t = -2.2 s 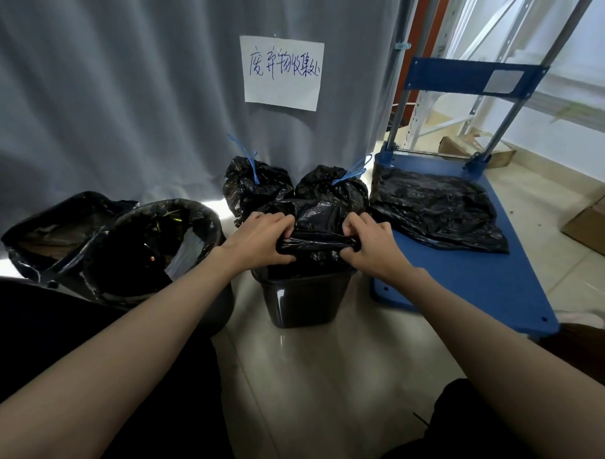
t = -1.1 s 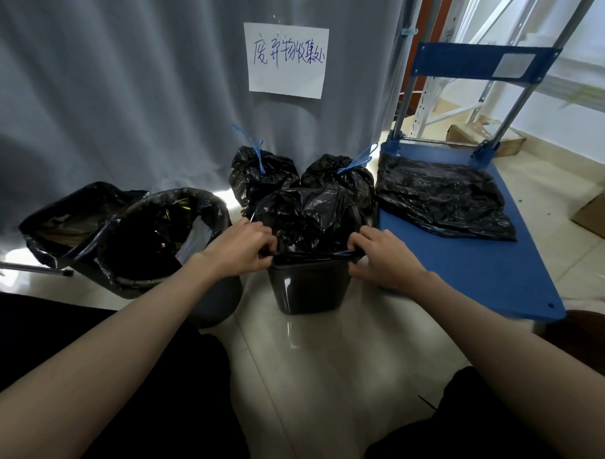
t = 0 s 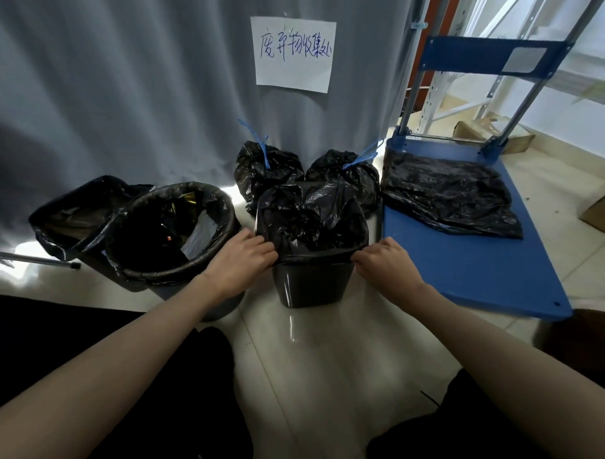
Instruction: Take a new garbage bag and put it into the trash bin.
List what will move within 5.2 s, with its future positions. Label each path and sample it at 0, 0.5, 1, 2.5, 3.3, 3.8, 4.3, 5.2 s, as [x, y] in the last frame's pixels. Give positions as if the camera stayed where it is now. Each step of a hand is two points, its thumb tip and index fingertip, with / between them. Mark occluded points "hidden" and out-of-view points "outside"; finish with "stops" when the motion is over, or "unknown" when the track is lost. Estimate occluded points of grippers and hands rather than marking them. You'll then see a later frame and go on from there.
left hand: [269, 261]/[264, 266] [284, 265]/[279, 254] [302, 237]/[294, 223] [294, 248]/[288, 248] [286, 219]/[278, 196] [305, 226]/[308, 206] [278, 209]/[287, 174] [266, 240]/[264, 237]
right hand: [358, 256]/[357, 263] [360, 252]/[356, 242] [352, 218]/[351, 212] [317, 241]/[321, 236] [338, 224]/[341, 204] [331, 230]/[331, 209] [344, 218]/[346, 192] [355, 243]/[362, 236]

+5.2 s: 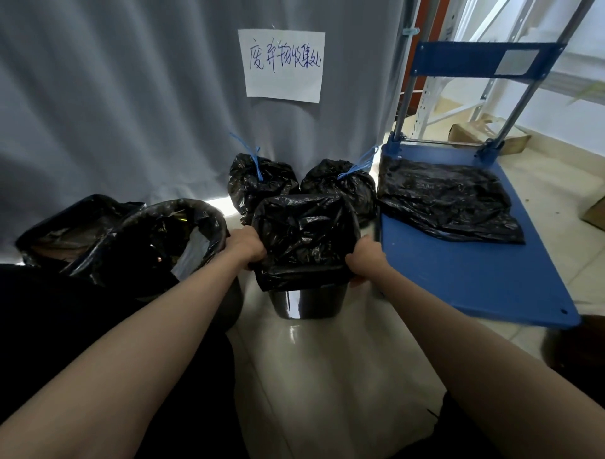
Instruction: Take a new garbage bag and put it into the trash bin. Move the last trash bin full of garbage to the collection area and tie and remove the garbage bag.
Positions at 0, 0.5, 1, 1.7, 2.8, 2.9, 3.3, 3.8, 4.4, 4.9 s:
rectangular gray trash bin: [307, 299] [307, 296] [309, 296] [308, 300] [289, 246] [271, 225] [172, 154] [159, 182] [160, 189] [156, 176]
empty black garbage bag: [305, 239] [306, 236] [309, 237] [307, 240] [294, 174] [280, 146] [189, 73] [171, 142] [176, 184] [171, 177]
left hand: [260, 257]/[258, 253] [270, 251]/[258, 246] [288, 254]/[271, 224] [308, 268]/[282, 249] [238, 194]/[224, 176] [215, 168]/[201, 147] [104, 88]/[83, 66] [114, 156]/[96, 142] [136, 194]/[120, 187] [174, 184]/[164, 182]
right hand: [352, 257]/[360, 248] [344, 251]/[361, 246] [349, 257]/[358, 247] [352, 260]/[358, 247] [352, 184]/[356, 175] [343, 161]/[346, 152] [248, 93]/[247, 76] [212, 149]/[211, 141] [201, 183]/[204, 169] [206, 192]/[211, 189]

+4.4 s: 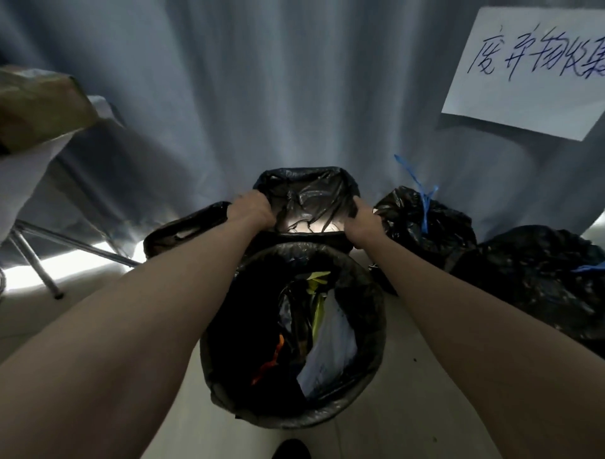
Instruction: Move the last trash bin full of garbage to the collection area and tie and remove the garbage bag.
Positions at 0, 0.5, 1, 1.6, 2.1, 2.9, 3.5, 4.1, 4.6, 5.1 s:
rectangular gray trash bin: [305, 232] [310, 226] [313, 269] stops
round gray trash bin with white rim: [295, 345] [295, 345] [294, 346] [388, 385] [476, 450] [449, 330] outside outside outside outside
filled black garbage bag with blue drawstring: [293, 333] [293, 333] [298, 349] [417, 395] outside [534, 350] outside outside outside outside
left hand: [268, 216]/[254, 201] [322, 225]/[306, 214] [287, 261]/[280, 241] [360, 288]/[354, 275] [529, 326]/[517, 285] outside outside [454, 322]/[447, 318] [435, 336]/[420, 340] [413, 351]/[420, 365]
right hand: [346, 220]/[352, 199] [363, 249]/[365, 241] [354, 286]/[354, 259] [458, 307]/[450, 273] outside outside outside outside outside outside

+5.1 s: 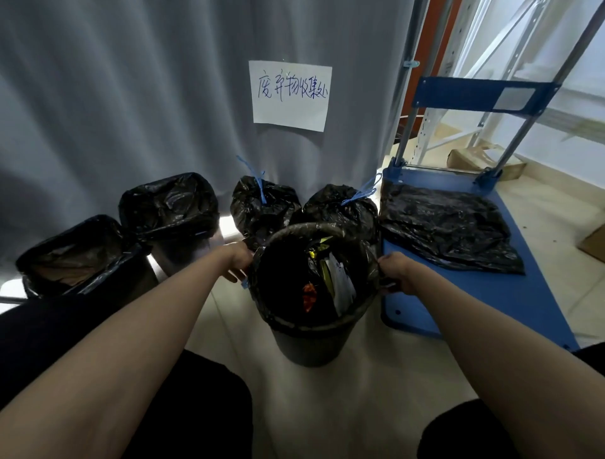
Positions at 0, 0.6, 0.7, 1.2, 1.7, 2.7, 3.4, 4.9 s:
filled black garbage bag with blue drawstring: [314, 279] [312, 277] [310, 278] [306, 278] [314, 286] [306, 282] [309, 284] [294, 283]
left hand: [250, 265]/[255, 271] [245, 247]/[243, 254] [241, 249]/[241, 252] [275, 222]/[279, 218] [316, 224]/[306, 233] [312, 226]/[314, 224] [270, 224]/[272, 221] [282, 346]/[304, 305]
right hand: [377, 268]/[371, 275] [373, 249]/[371, 251] [369, 253]/[371, 253] [365, 247]/[368, 241] [344, 228]/[348, 234] [327, 223]/[331, 223] [366, 242]/[367, 238] [326, 326]/[334, 300]

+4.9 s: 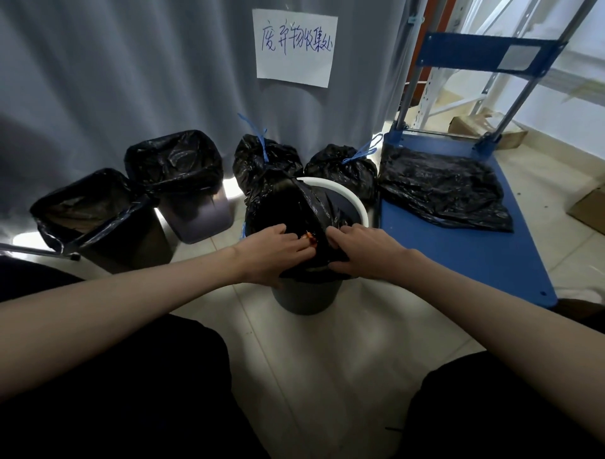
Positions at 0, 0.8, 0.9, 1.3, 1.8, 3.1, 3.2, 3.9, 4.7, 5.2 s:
filled black garbage bag with blue drawstring: [298, 225] [295, 227] [296, 227] [297, 226] [298, 225] [301, 219] [301, 217] [290, 213] [295, 218] [299, 221]
left hand: [286, 282]/[306, 247] [270, 267]/[281, 261] [270, 258]/[281, 257] [267, 261]/[270, 262] [270, 257]/[270, 257] [299, 260]/[303, 250] [300, 246]/[302, 243] [308, 246]/[299, 244] [244, 196]/[240, 184] [251, 211]/[242, 211]
right hand: [327, 262]/[335, 241] [342, 264]/[344, 255] [342, 264]/[344, 256] [344, 264]/[345, 255] [345, 262]/[344, 255] [351, 256]/[340, 257] [353, 252]/[342, 256] [314, 265]/[324, 252] [312, 226]/[342, 235] [353, 224]/[348, 203]

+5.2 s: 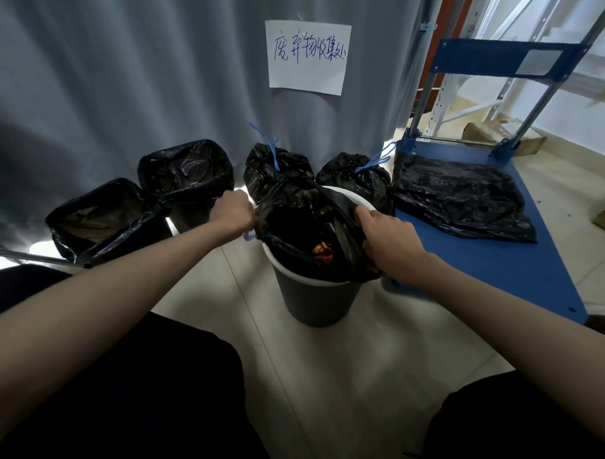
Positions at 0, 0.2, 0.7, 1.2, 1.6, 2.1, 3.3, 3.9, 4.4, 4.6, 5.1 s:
filled black garbage bag with blue drawstring: [312, 232] [315, 231] [322, 238] [327, 238] [325, 244] [330, 244] [326, 247] [319, 237] [320, 243] [323, 243] [326, 241]
left hand: [263, 221]/[254, 222] [267, 199]/[269, 196] [295, 230]/[294, 206] [245, 225]/[245, 214] [331, 214]/[347, 173] [343, 203]/[350, 203] [369, 204]/[359, 205] [348, 181]/[352, 163] [348, 214]/[349, 204] [355, 208]/[342, 206] [354, 227]/[375, 205]
right hand: [368, 236]/[363, 214] [368, 236]/[360, 215] [355, 243]/[359, 231] [403, 230]/[404, 217] [383, 235]/[386, 221] [391, 247]/[397, 237] [369, 224]/[377, 221] [351, 222]/[366, 208] [355, 208]/[354, 208] [361, 205]/[358, 205] [370, 191]/[371, 189]

